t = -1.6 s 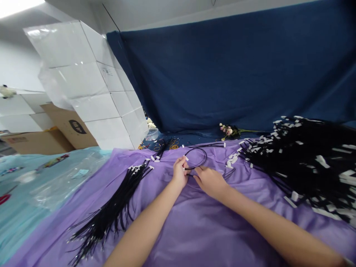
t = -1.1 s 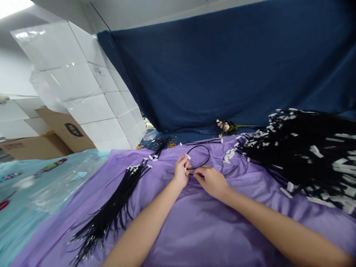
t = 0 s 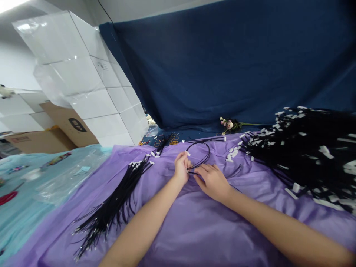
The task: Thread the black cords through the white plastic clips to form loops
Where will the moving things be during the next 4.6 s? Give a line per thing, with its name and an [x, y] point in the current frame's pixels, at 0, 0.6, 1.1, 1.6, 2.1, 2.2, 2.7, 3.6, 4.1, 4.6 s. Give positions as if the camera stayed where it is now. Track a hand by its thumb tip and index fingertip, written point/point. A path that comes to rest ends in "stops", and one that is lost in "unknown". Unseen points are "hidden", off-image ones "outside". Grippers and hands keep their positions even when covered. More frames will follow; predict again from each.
looped black cords with white clip: [197, 158] [201, 159] [199, 158] [200, 157] [200, 157] [199, 157] [199, 155] [202, 158] [201, 159] [205, 162]
left hand: [189, 152]/[186, 157] [190, 151]/[188, 156] [189, 152]/[187, 157] [189, 152]/[188, 157] [190, 153]/[189, 158] [190, 153]/[189, 158] [191, 153]/[189, 158] [191, 153]/[189, 159] [191, 153]/[190, 157] [196, 154]/[195, 158]
right hand: [197, 175]/[195, 174] [199, 174]/[197, 176] [195, 173]/[197, 175] [198, 174]/[196, 172] [198, 171]/[196, 173] [198, 171]/[196, 173] [198, 169]/[197, 171] [222, 143]/[223, 146] [224, 140]/[224, 143] [208, 158]/[207, 160]

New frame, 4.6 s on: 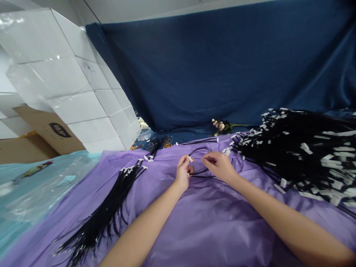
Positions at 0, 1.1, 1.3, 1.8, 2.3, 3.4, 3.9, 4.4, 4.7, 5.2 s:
looped black cords with white clip: [200, 164] [201, 166] [201, 166] [201, 167] [201, 167] [200, 167] [193, 162] stops
left hand: [191, 156]/[190, 160] [193, 157]/[193, 159] [194, 158]/[194, 160] [195, 160]/[195, 161] [196, 160]/[195, 161] [194, 158]/[192, 161] [182, 154]/[181, 158] [181, 155]/[179, 159] [181, 155]/[180, 159] [183, 155]/[182, 160]
right hand: [203, 159]/[202, 162] [202, 162]/[200, 164] [202, 163]/[201, 164] [201, 163]/[199, 166] [200, 164]/[199, 168] [200, 164]/[196, 162] [198, 168]/[197, 170] [198, 174]/[197, 171] [192, 179]/[189, 173] [190, 176]/[189, 177]

